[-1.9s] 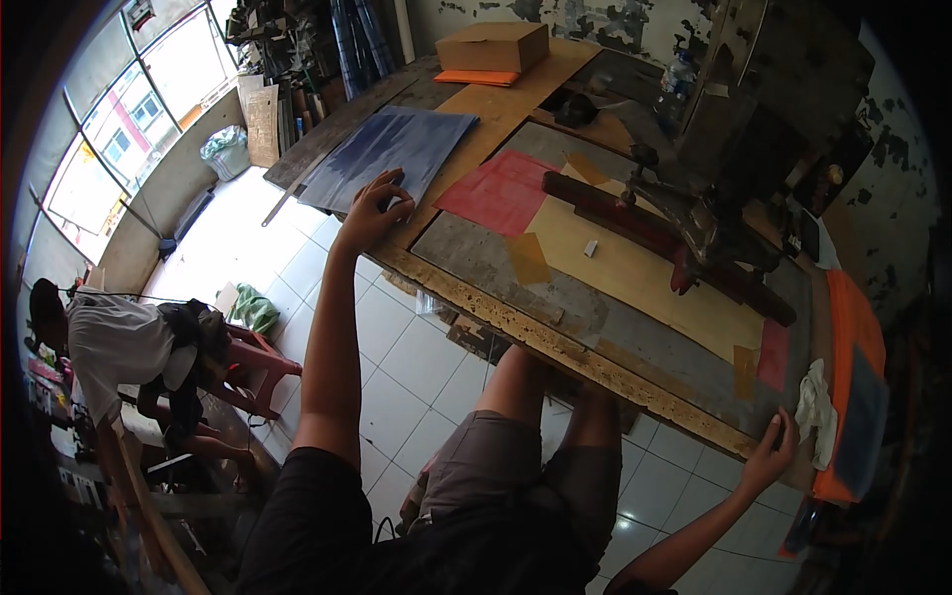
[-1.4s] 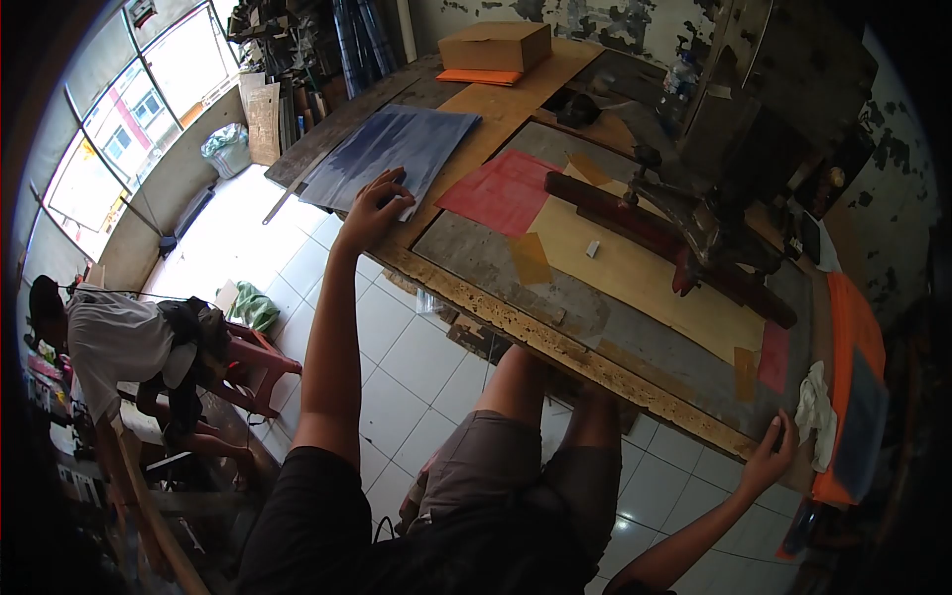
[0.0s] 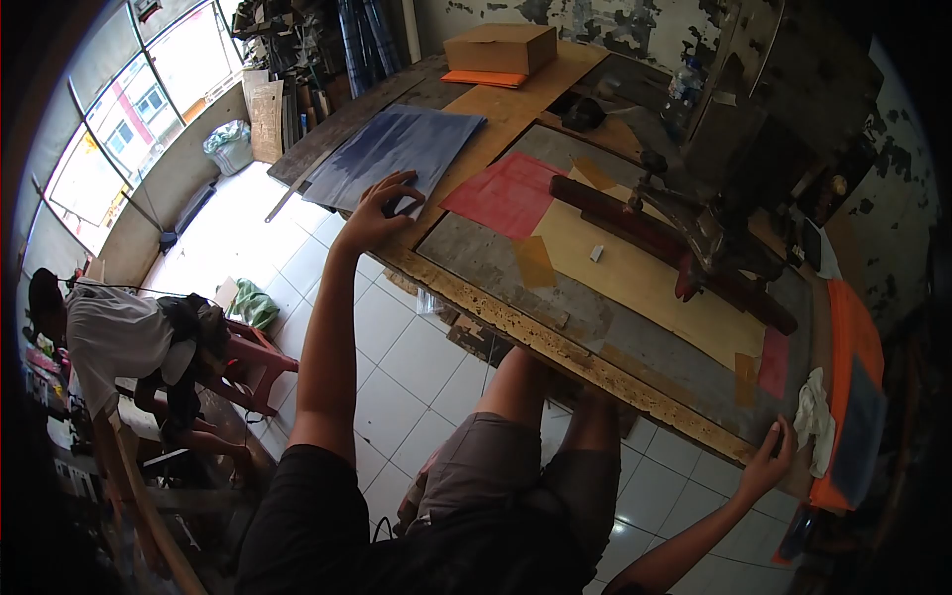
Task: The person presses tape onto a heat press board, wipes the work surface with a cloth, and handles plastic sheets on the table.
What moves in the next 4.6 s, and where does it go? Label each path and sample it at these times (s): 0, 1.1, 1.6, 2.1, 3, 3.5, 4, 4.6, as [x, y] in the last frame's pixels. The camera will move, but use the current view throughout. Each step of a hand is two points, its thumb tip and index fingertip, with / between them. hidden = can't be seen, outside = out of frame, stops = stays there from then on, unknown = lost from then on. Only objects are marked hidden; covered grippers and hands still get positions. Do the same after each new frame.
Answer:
left hand: [411, 220]/[420, 199] [406, 224]/[415, 211] [405, 220]/[415, 209] [405, 215]/[417, 211] [407, 219]/[414, 216] [408, 223]/[410, 218] [407, 222]/[414, 215] [401, 203]/[409, 191]

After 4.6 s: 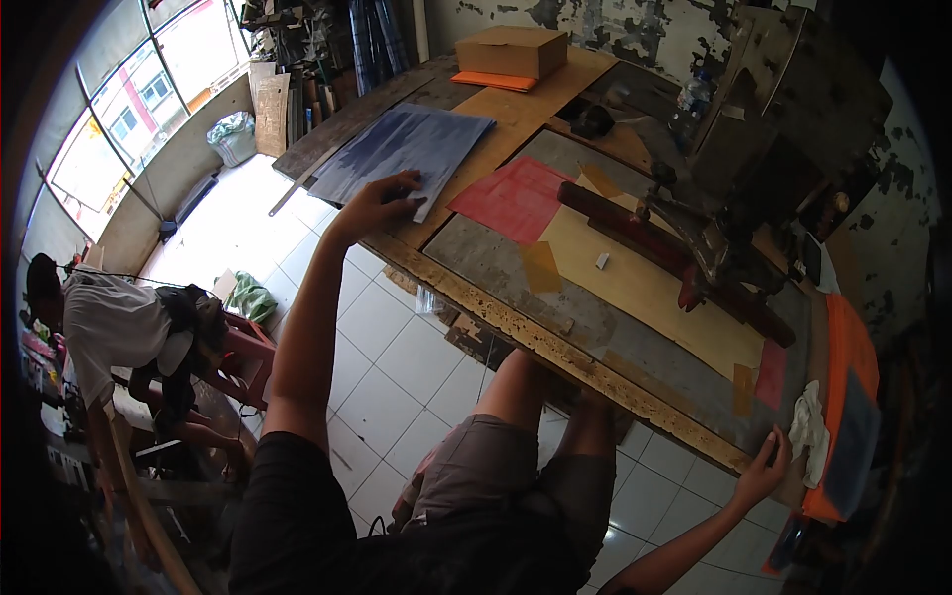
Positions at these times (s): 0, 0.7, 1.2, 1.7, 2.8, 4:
left hand: [409, 203]/[418, 191] [344, 163]/[322, 166] [337, 164]/[321, 161] [333, 162]/[326, 163] [430, 200]/[424, 183] [434, 194]/[420, 195]

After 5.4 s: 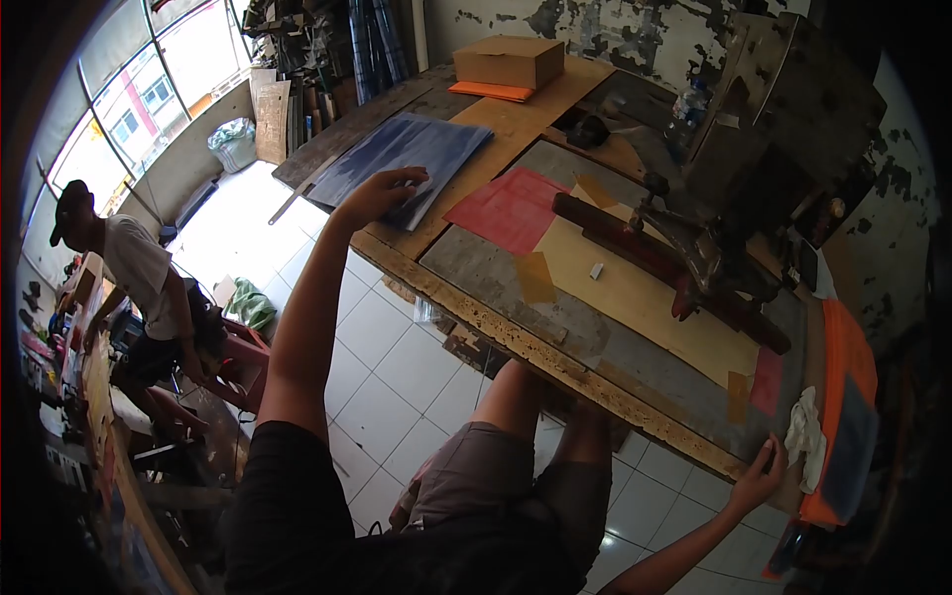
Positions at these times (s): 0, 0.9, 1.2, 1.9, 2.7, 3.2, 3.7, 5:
left hand: [413, 190]/[427, 178] [456, 132]/[456, 121] [472, 133]/[475, 128] [475, 130]/[477, 125] [473, 130]/[473, 119] [489, 137]/[483, 126] [488, 127]/[481, 116] [486, 133]/[479, 123]

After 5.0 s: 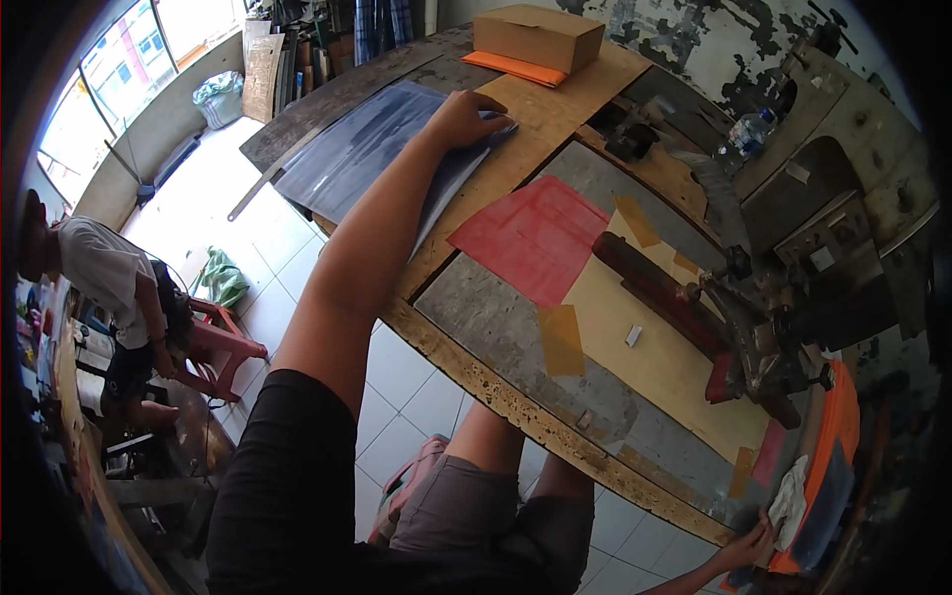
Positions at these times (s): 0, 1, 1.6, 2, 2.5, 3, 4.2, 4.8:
clear plastic sheet: [387, 153] [382, 154] [380, 160] [379, 159] [368, 152] [313, 149] [655, 491] [666, 511]
white cloth: [788, 500] [788, 500] [788, 500] [788, 500] [788, 500] [788, 500] [791, 504] [793, 477]
left hand: [511, 125]/[501, 109] [463, 77]/[466, 83] [369, 79]/[377, 74] [361, 68]/[373, 63] [326, 57]/[338, 51] [136, 76]/[147, 39] [587, 518]/[620, 479] [610, 544]/[651, 508]
right hand: [767, 522]/[765, 513] [767, 522]/[763, 512] [767, 523]/[763, 513] [767, 523]/[762, 514] [767, 521]/[763, 513] [764, 524]/[763, 517] [771, 531]/[801, 525] [789, 500]/[810, 480]

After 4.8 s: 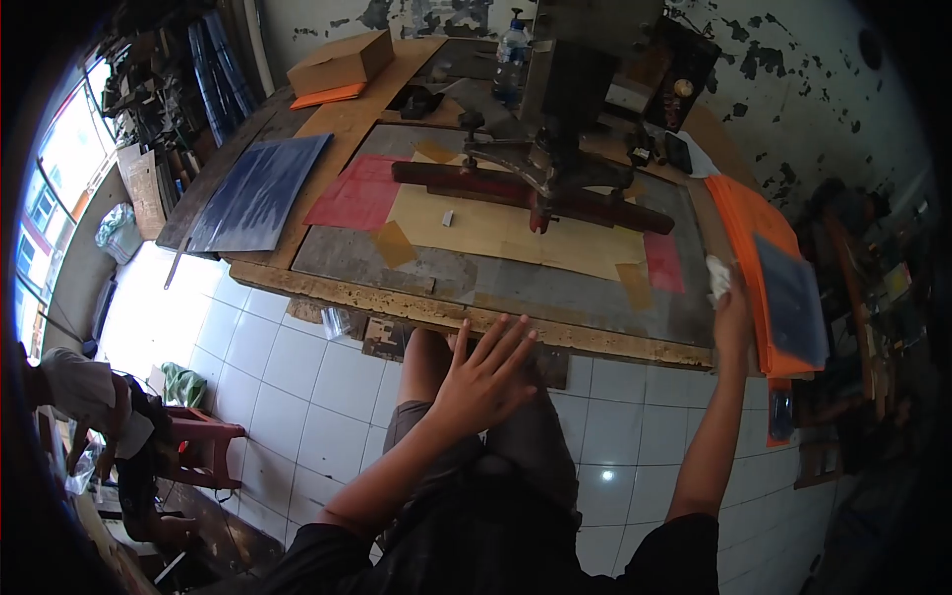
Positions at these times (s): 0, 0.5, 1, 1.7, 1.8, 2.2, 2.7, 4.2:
clear plastic sheet: [553, 335] [562, 329] [556, 332] [551, 330] [553, 331] [559, 333] [565, 335] [515, 308]
white cloth: [720, 280] [668, 282] [628, 292] [526, 263] [513, 290] [557, 308] [633, 299] [518, 325]
right hand: [721, 294]/[730, 266] [680, 285]/[694, 240] [623, 313]/[625, 288] [527, 283]/[515, 253] [516, 312]/[495, 287] [560, 329]/[549, 299] [625, 323]/[627, 314] [513, 342]/[493, 313]

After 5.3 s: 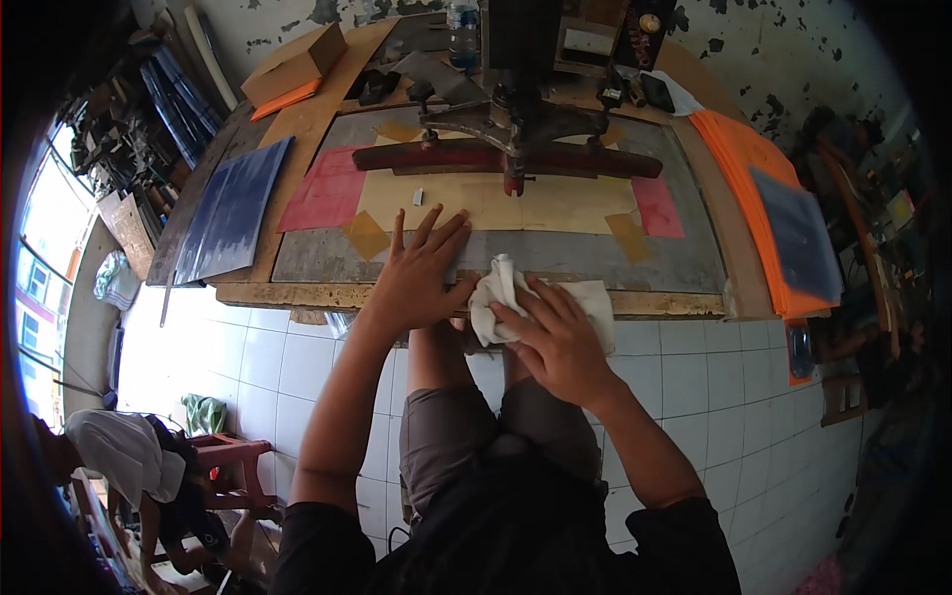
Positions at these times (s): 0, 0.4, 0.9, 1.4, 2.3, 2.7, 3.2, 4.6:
clear plastic sheet: [506, 290] [525, 285] [533, 279] [545, 278] [546, 292] [547, 290] [551, 288] [540, 291]
white cloth: [533, 308] [611, 281] [559, 245] [549, 246] [641, 251] [635, 249] [651, 219] [627, 280]
left hand: [472, 279]/[462, 224] [502, 345]/[484, 312] [500, 290]/[497, 247] [536, 336]/[509, 279] [507, 292]/[486, 245] [503, 283]/[482, 239] [504, 282]/[480, 237] [501, 283]/[474, 242]
right hand: [529, 335]/[512, 298] [604, 319]/[600, 281] [578, 266]/[546, 250] [548, 271]/[538, 240] [614, 285]/[618, 255] [625, 273]/[626, 246] [663, 208]/[689, 168] [627, 315]/[633, 286]

